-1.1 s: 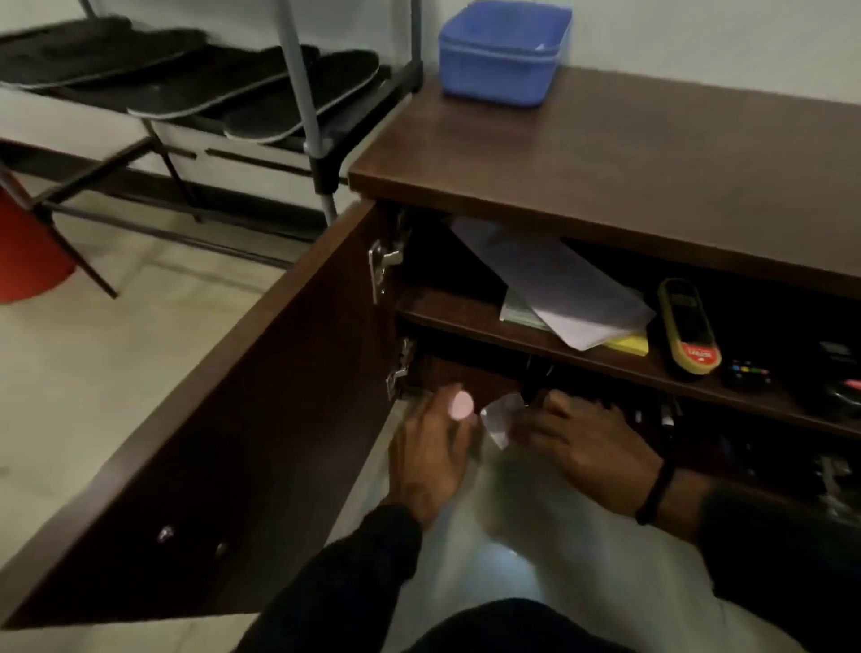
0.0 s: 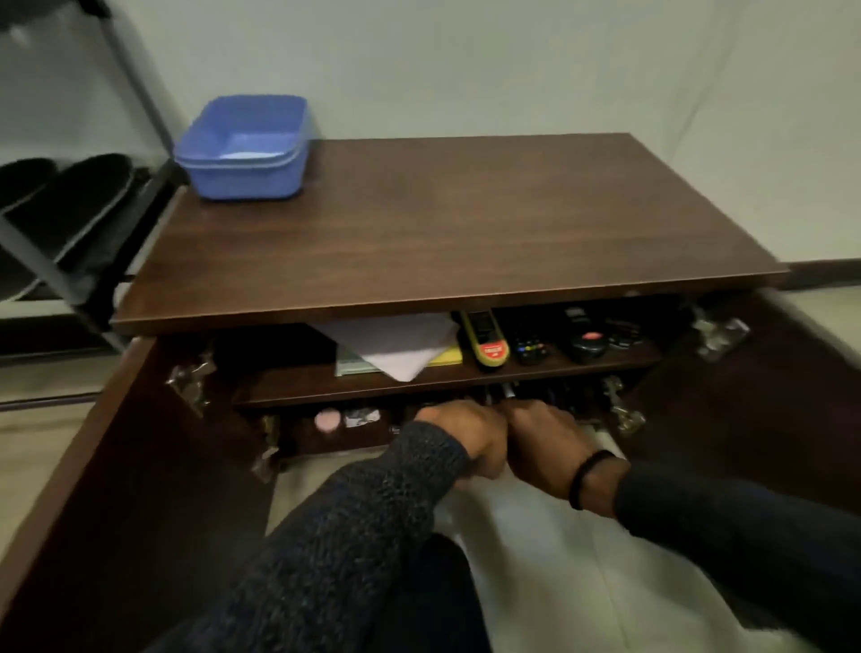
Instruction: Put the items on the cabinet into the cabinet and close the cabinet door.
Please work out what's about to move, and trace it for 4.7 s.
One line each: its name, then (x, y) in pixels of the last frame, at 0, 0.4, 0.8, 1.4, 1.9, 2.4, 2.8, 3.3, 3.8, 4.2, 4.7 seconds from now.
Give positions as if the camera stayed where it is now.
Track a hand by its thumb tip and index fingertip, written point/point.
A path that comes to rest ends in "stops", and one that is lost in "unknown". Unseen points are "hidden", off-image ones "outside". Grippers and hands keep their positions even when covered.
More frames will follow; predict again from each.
dark brown wooden cabinet door: (128, 512) (128, 512) (128, 512) (128, 512) (128, 512) (128, 512) (154, 525) (249, 471) (327, 386) (301, 363) (291, 288)
dark brown wooden cabinet door: (760, 424) (841, 462) (819, 453) (715, 424) (591, 376) (591, 360) (591, 360) (591, 360) (591, 360) (591, 360) hidden
left hand: (487, 459)/(487, 446) outside outside outside (517, 351)/(546, 324) (430, 378)/(433, 344) outside outside/(279, 644) (439, 422)/(424, 383) (444, 399)/(420, 362) (238, 192)/(213, 187)
right hand: (502, 435)/(483, 423) outside outside (818, 474)/(785, 434) (607, 320)/(615, 312) (462, 364)/(453, 350) outside outside/(262, 641) (475, 440)/(425, 345) (484, 407)/(431, 320) (286, 201)/(265, 168)

